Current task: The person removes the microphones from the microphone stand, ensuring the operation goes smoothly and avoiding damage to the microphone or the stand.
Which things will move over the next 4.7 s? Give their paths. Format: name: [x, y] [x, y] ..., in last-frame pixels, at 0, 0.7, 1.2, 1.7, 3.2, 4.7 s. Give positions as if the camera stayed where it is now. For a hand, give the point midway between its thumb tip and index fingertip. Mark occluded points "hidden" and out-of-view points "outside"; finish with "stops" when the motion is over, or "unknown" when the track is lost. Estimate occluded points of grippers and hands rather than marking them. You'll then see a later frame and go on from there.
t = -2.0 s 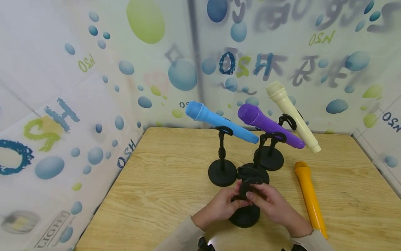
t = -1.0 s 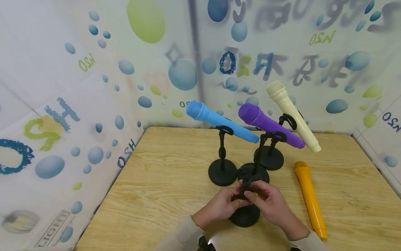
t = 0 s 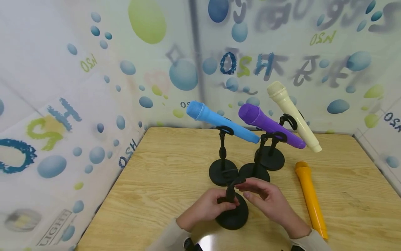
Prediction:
black microphone stand: [231, 197] [207, 194] [187, 181] [177, 163] [163, 139] [162, 139]
left hand: [234, 206] [212, 202] [192, 188] [181, 170] [163, 146] [207, 159]
right hand: [239, 188] [229, 188] [225, 188] [217, 187] [219, 188] [238, 184]

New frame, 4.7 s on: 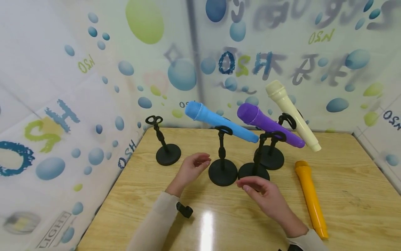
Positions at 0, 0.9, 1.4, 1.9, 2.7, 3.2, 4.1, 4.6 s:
black microphone stand: [222, 157] [222, 159] [222, 169] [225, 178] [233, 188] [234, 189] [238, 191] [240, 191]
blue microphone: [220, 121] [220, 124] [220, 134] [223, 143] [232, 152] [234, 154] [238, 153] [239, 152]
left hand: [206, 159] [223, 164] [223, 173] [226, 183] [234, 192] [236, 193] [240, 194] [242, 195]
right hand: [238, 184] [243, 184] [244, 185] [244, 185] [248, 182] [255, 171] [229, 150] [223, 147]

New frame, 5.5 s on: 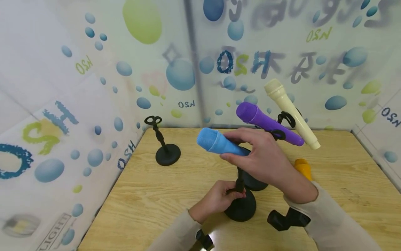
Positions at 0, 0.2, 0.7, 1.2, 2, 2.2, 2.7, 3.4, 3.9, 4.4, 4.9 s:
blue microphone: [237, 151] [236, 150] [233, 147] [228, 145] [230, 147] [230, 147] [228, 146] [219, 142] [212, 139] [197, 134] [194, 130]
right hand: [219, 145] [218, 145] [214, 143] [210, 141] [217, 143] [220, 145] [217, 145] [207, 141] [201, 138] [188, 134] [187, 130]

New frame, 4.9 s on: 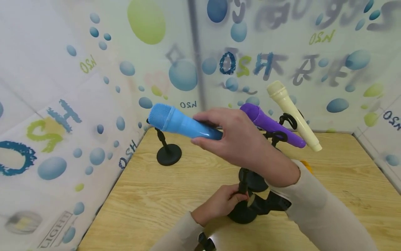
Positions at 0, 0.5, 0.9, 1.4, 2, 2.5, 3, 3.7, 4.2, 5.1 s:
blue microphone: [197, 130] [225, 133] [249, 137] [271, 145] [285, 161] [298, 174] [314, 187] [323, 195] stops
right hand: [190, 130] [216, 132] [238, 136] [260, 144] [275, 157] [286, 169] [303, 178] [316, 179] [323, 181] [321, 185]

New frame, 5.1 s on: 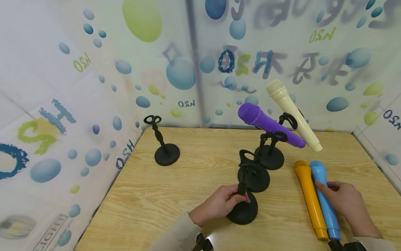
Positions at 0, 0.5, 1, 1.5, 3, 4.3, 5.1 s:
right hand: [321, 185] [324, 184] [323, 185] [330, 181] [248, 184] [235, 188] [235, 186]

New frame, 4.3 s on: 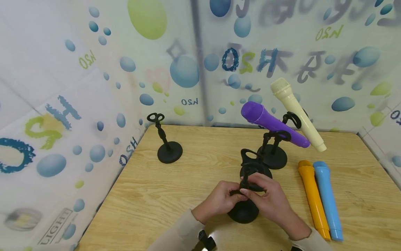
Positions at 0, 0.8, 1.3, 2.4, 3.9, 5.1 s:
black microphone stand: [245, 190] [246, 191] [246, 191] [240, 189] [205, 159] [191, 143]
left hand: [245, 197] [245, 198] [246, 198] [241, 196] [208, 166] [192, 148]
right hand: [237, 187] [237, 185] [238, 187] [243, 183] [222, 179] [212, 179]

